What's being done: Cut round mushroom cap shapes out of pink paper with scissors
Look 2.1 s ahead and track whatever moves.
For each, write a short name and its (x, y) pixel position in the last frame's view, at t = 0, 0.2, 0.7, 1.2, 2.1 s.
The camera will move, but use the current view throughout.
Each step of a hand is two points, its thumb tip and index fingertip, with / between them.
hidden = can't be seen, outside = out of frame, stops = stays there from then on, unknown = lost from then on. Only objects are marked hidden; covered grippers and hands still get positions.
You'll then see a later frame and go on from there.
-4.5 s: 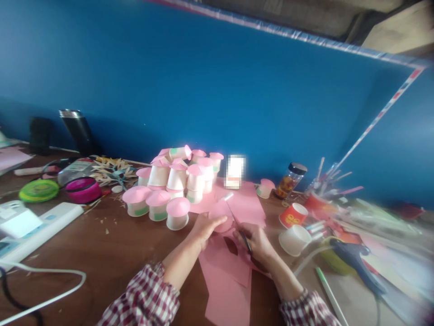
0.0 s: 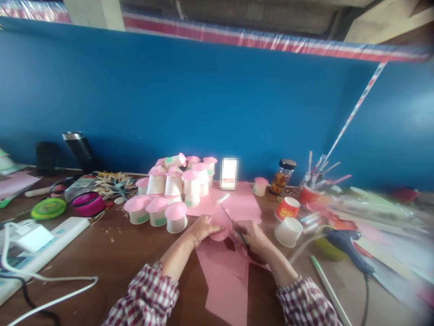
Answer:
black-handled scissors: (236, 228) (242, 224) (245, 216) (242, 219) (245, 216)
round pink paper cutout: (219, 226) (221, 225) (225, 227) (226, 221) (227, 218)
left hand: (226, 228)/(223, 224) (226, 226)/(226, 222) (230, 232)/(231, 223) (231, 223)/(231, 218) (230, 221)/(231, 221)
right hand: (230, 232)/(239, 238) (234, 224)/(240, 229) (236, 221)/(237, 213) (232, 227)/(235, 214) (233, 223)/(237, 210)

